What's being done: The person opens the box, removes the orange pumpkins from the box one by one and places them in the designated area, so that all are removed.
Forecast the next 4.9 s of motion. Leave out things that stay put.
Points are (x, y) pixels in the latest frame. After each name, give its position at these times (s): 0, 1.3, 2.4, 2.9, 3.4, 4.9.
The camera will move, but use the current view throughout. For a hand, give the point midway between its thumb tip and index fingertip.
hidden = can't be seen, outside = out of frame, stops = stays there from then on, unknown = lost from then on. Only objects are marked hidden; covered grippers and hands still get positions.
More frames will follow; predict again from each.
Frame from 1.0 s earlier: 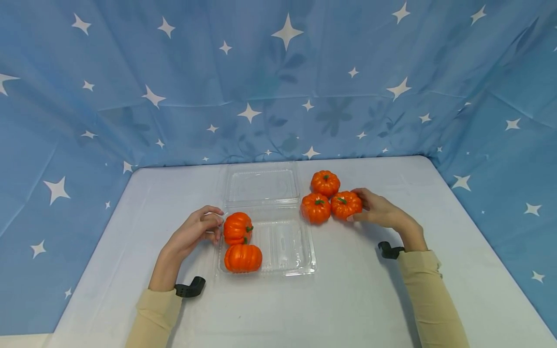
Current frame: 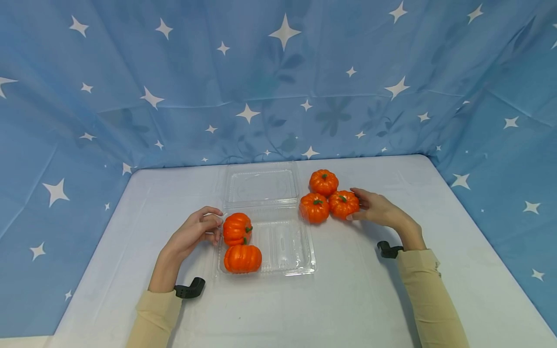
right hand: (353, 203) (345, 193) (305, 210) (281, 221) (264, 219) (238, 232)

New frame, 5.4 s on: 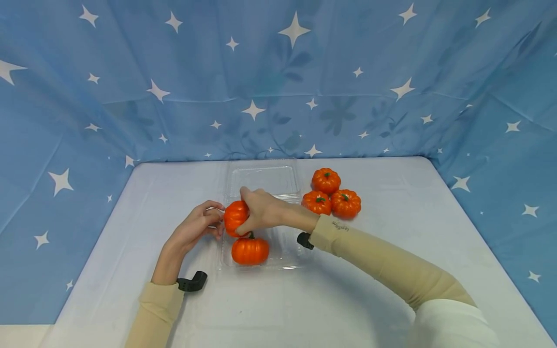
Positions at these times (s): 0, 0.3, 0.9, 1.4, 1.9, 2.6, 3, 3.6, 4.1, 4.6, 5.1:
small orange pumpkin: (237, 218) (238, 218) (243, 219) (249, 223) (254, 224) (267, 216) (276, 212) (300, 204) (320, 205) (343, 224) (365, 226)
right hand: (243, 220) (245, 219) (244, 220) (249, 223) (255, 223) (268, 216) (278, 211) (303, 203) (323, 205) (346, 223) (368, 225)

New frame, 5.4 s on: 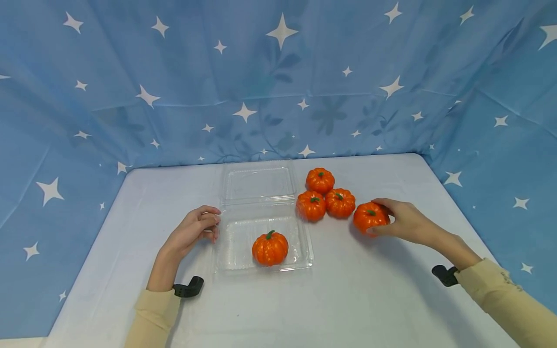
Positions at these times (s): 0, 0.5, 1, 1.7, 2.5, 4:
small orange pumpkin: (371, 219) (375, 204) (368, 190) (352, 181) stops
right hand: (374, 218) (379, 202) (375, 186) (358, 177) (354, 176) (341, 192)

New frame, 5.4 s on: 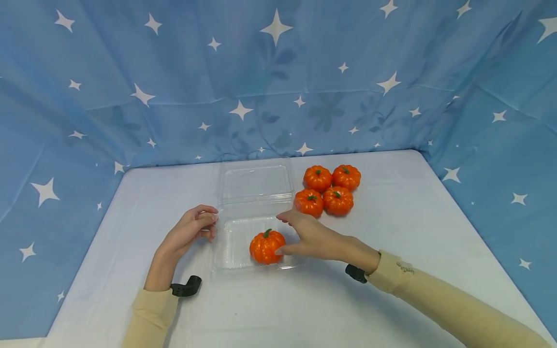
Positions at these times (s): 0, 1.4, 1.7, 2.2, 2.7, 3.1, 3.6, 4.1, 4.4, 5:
small orange pumpkin: (267, 246) (266, 247) (267, 246) (268, 238) (272, 233) (280, 227) (293, 221) (309, 208) (326, 194) (353, 185)
right hand: (281, 235) (272, 248) (273, 247) (275, 239) (280, 234) (287, 229) (301, 223) (319, 210) (336, 197) (363, 187)

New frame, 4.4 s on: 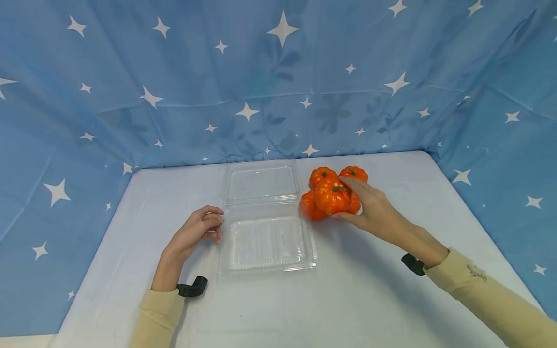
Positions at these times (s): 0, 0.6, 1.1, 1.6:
small orange pumpkin: (332, 195) (359, 187) (378, 186) (378, 195)
right hand: (343, 199) (370, 189) (388, 188) (390, 197)

